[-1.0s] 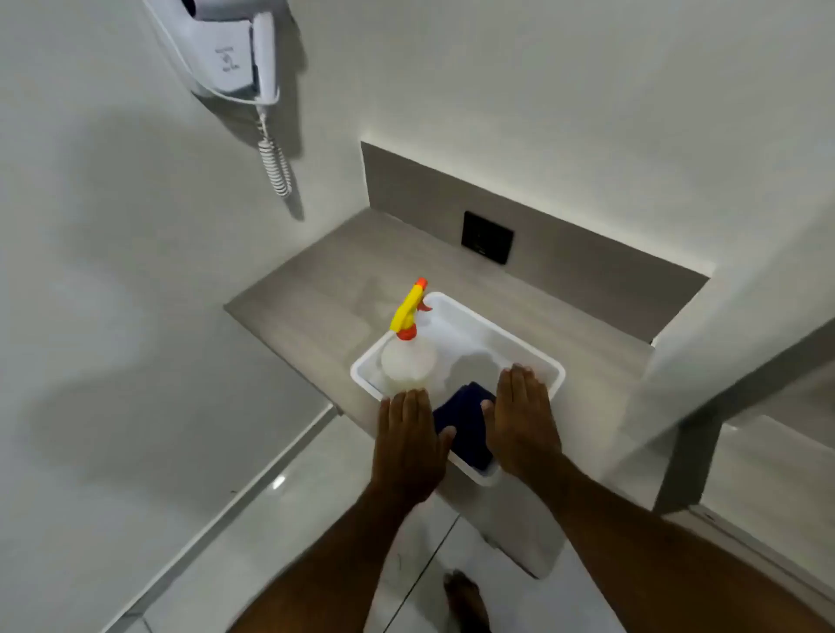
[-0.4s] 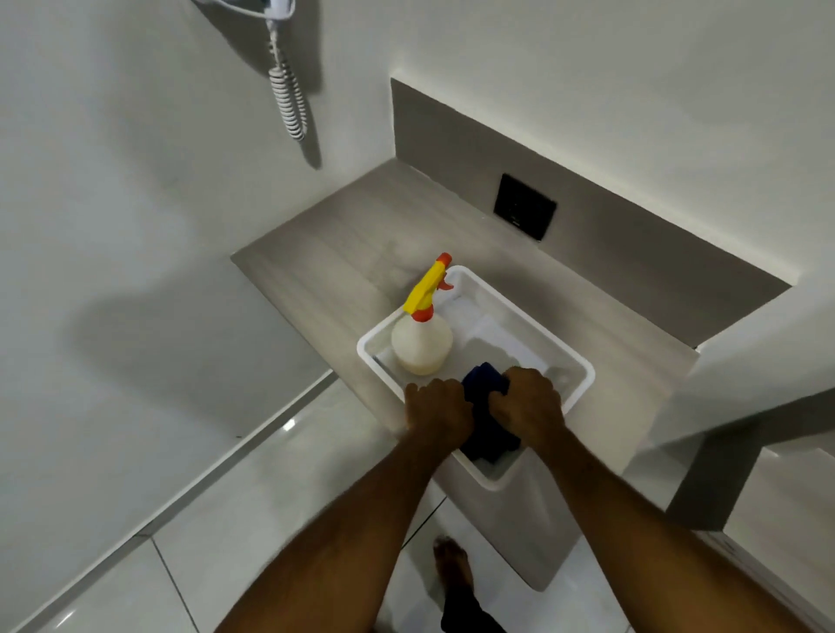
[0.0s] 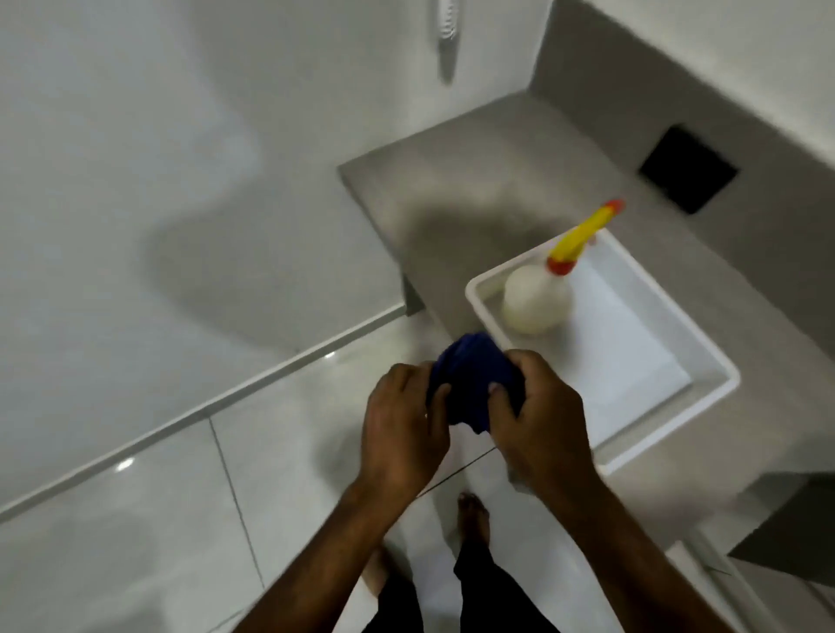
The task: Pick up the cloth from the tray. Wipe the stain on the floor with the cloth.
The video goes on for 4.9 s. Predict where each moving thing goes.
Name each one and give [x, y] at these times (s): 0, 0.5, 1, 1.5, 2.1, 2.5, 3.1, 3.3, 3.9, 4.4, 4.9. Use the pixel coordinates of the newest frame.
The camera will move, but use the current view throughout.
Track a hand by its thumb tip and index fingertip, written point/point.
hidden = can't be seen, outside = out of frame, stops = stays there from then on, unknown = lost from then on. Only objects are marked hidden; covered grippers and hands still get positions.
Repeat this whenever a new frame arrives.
dark blue cloth: [474, 380] [396, 467] [417, 468] [402, 455] [386, 487] [402, 487] [438, 471] [376, 478] [385, 456] [386, 480] [359, 467]
left hand: [444, 386]/[443, 375] [381, 483]/[369, 470] [367, 513]/[345, 468] [369, 510]/[344, 459] [368, 510]/[343, 460] [368, 509]/[343, 459] [368, 510]/[342, 460] [368, 511]/[343, 460] [367, 511]/[343, 460] [377, 505]/[369, 477] [356, 471]/[337, 449]
right hand: [491, 385]/[495, 356] [404, 467]/[402, 459] [421, 461]/[426, 444] [397, 468]/[400, 444] [397, 495]/[378, 483] [413, 493]/[393, 485] [427, 477]/[445, 462] [374, 492]/[370, 467] [391, 468]/[382, 446] [388, 488]/[390, 463] [357, 473]/[364, 462]

